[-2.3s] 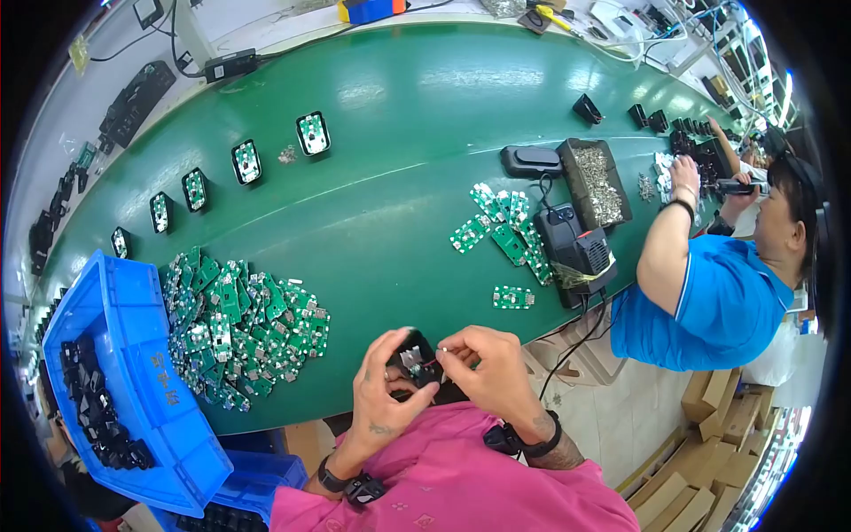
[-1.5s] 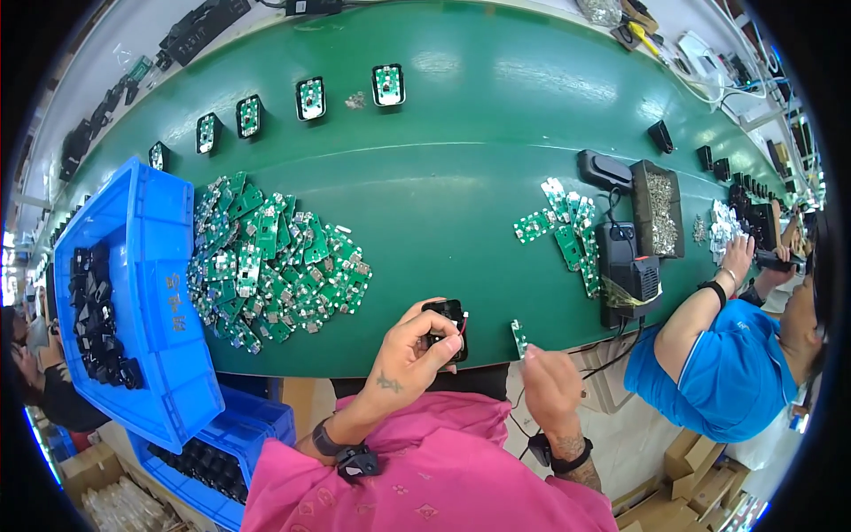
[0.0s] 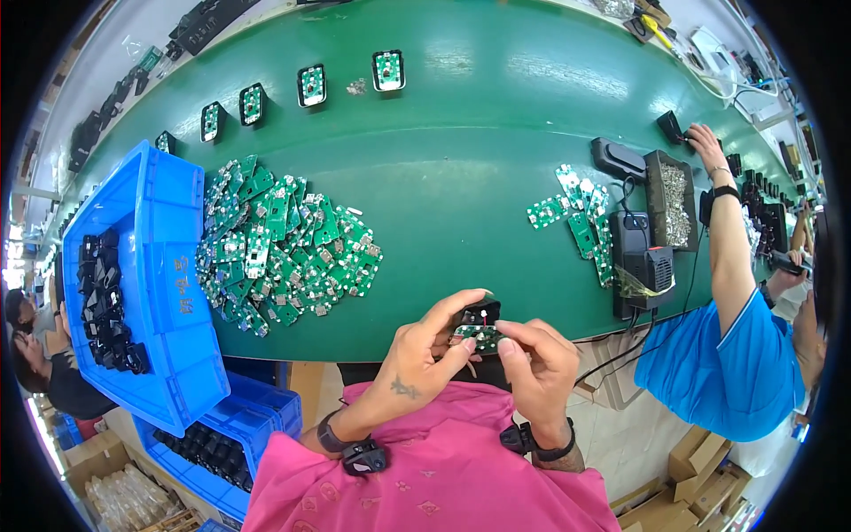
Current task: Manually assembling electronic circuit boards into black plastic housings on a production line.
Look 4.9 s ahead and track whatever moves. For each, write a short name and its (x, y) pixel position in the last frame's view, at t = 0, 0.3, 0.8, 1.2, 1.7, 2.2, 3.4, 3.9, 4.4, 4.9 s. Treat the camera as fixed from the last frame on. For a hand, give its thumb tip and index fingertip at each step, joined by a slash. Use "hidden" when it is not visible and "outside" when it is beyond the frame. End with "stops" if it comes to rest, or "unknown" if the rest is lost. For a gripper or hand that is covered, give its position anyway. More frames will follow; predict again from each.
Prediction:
black plastic housing: (477, 323) (479, 321) (478, 318) (467, 307) (476, 314) (474, 318) (478, 312) (479, 306) (467, 303) (478, 324)
green circuit board: (477, 338) (476, 338) (472, 332) (473, 325) (477, 336) (484, 334) (472, 349) (476, 327) (466, 313) hidden
left hand: (471, 346)/(478, 293) (468, 349)/(483, 301) (470, 344)/(479, 293) (465, 334)/(468, 286) (466, 348)/(479, 296) (465, 350)/(493, 311) (455, 342)/(484, 303) (449, 331)/(463, 281) (455, 319)/(456, 287) (462, 337)/(472, 314)
right hand: (506, 344)/(501, 332) (493, 335)/(487, 328) (488, 341)/(479, 332) (498, 336)/(497, 336) (487, 351)/(490, 352) (486, 351)/(490, 356) (473, 357)/(488, 367) (484, 336)/(489, 357) (474, 327)/(489, 345) (473, 335)/(485, 304)

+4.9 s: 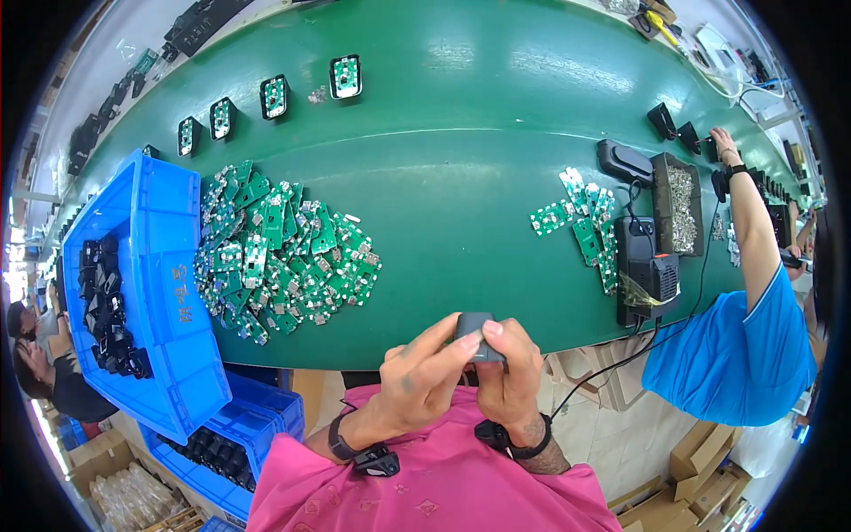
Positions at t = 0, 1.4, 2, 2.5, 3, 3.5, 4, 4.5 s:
black plastic housing: (479, 336) (478, 359) (479, 348) (445, 327) (392, 319) (364, 260) (421, 71) (400, 71)
green circuit board: hidden hidden (478, 346) (447, 328) (392, 324) (364, 262) (420, 70) (400, 69)
left hand: (462, 349)/(472, 329) (460, 363)/(466, 332) (461, 335)/(453, 338) (442, 324)/(433, 293) (411, 301)/(395, 271) (336, 320)/(329, 295) (357, 346)/(352, 344) (354, 342)/(352, 338)
right hand: (473, 346)/(485, 317) (450, 386)/(489, 350) (437, 383)/(496, 313) (462, 349)/(468, 307) (420, 344)/(412, 253) (413, 269)/(397, 201) (442, 100)/(447, 47) (583, 87)/(597, 51)

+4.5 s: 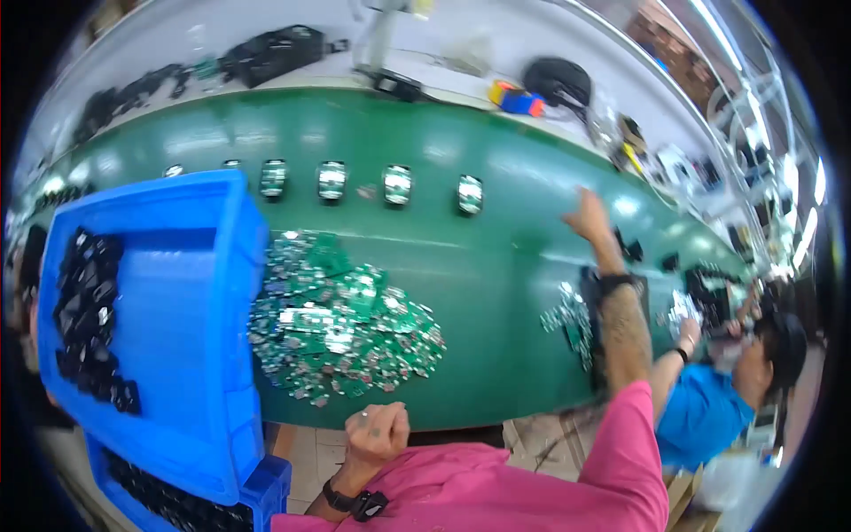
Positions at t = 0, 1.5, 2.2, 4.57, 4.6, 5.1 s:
black plastic housing: hidden (479, 414) (474, 382) (493, 374) stops
green circuit board: (561, 322) (561, 322) (537, 343) (509, 381) stops
left hand: (406, 410)/(406, 406) (483, 431)/(490, 392) (485, 396)/(479, 395) (493, 395)/(496, 359) stops
right hand: (574, 223)/(588, 195) (490, 428)/(493, 421) (523, 357)/(537, 336) (507, 396)/(500, 385) (507, 396)/(500, 385) (499, 399)/(496, 390)

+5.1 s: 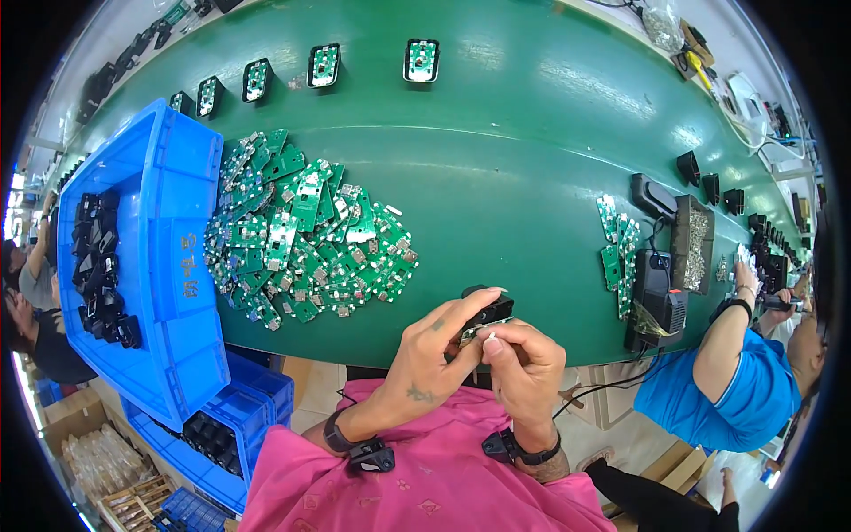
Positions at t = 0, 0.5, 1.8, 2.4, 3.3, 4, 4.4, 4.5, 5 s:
black plastic housing: (487, 309) (479, 298) (464, 285) (444, 296) (426, 297) (418, 273) (412, 266) (410, 267) (404, 265)
green circuit board: (484, 329) (486, 323) (469, 308) (455, 311) hidden (429, 301) (420, 283) (420, 284) (404, 288)
left hand: (479, 339)/(490, 290) (473, 331)/(494, 289) (464, 321)/(474, 275) (465, 316)/(458, 250) (457, 308)/(454, 252) (431, 296)/(432, 250) (422, 288)/(411, 226) (418, 288)/(407, 228) (393, 298)/(399, 248)
right hand: (485, 343)/(482, 330) (493, 341)/(496, 337) (496, 320)/(494, 321) (485, 303)/(494, 295) (482, 279)/(489, 288) (459, 300)/(474, 320) (443, 272)/(455, 278) (442, 277)/(456, 284) (432, 292)/(443, 303)

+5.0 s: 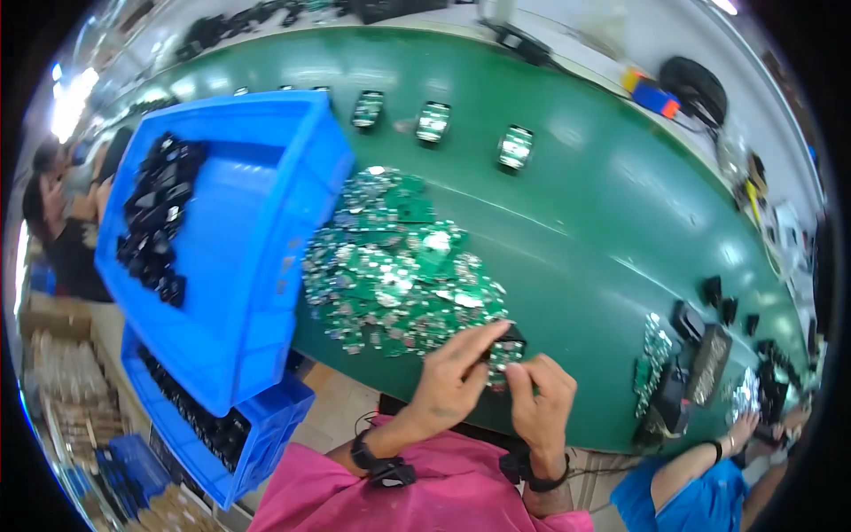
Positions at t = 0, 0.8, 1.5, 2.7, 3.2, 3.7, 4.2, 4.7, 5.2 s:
black plastic housing: (507, 340) (531, 352) (560, 365) (598, 224) (599, 180) stops
green circuit board: (503, 359) (529, 362) hidden (597, 223) (600, 179) stops
black plastic housing: (711, 291) (711, 291) (711, 291) (711, 291) (711, 291) (670, 264) (550, 382) stops
green circuit board: (643, 378) (643, 378) (643, 378) (643, 378) (643, 378) (643, 378) (643, 378) (639, 370) (617, 385)
left hand: (478, 361)/(502, 324) (501, 359)/(507, 331) (510, 370)/(520, 347) (530, 401)/(537, 379) (533, 405)/(537, 390) (535, 406)/(539, 358) (528, 395)/(532, 341) (524, 392)/(543, 379) (527, 410)/(537, 395)
right hand: (513, 366)/(518, 377) (519, 366)/(530, 330) (518, 372)/(537, 338) (565, 243)/(595, 228) (644, 234)/(658, 223) (658, 279)/(681, 274) (625, 385)/(649, 378) (629, 384)/(648, 373) (620, 397)/(646, 366)

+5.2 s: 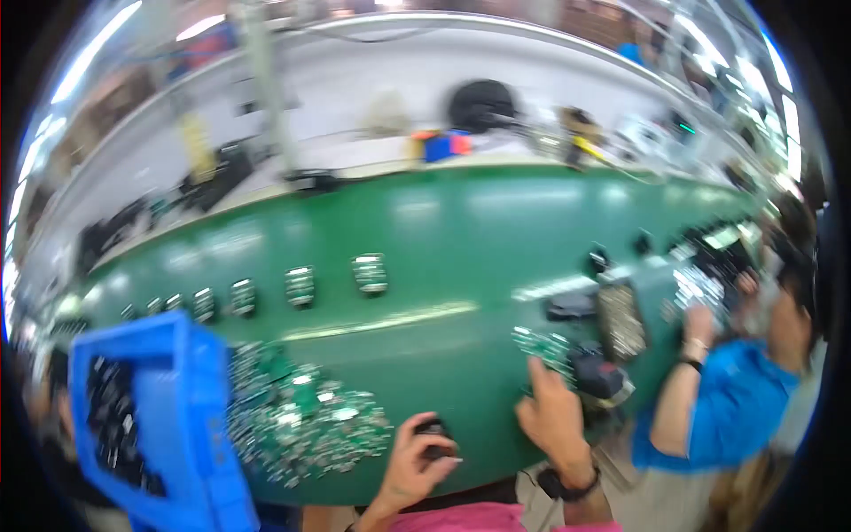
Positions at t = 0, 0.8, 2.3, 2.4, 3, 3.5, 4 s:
black plastic housing: (433, 439) (435, 437) (453, 411) stops
green circuit board: (519, 395) (482, 444) (459, 421) (463, 420) (440, 432) (458, 424) (460, 426)
left hand: (447, 463)/(446, 448) (455, 453)/(451, 446) (458, 433)/(445, 399) stops
right hand: (531, 401)/(534, 364) (492, 438)/(490, 423) (476, 424)/(484, 405) (479, 422)/(486, 405) (457, 432)/(451, 421) (466, 433)/(467, 429) (470, 434)/(472, 432)

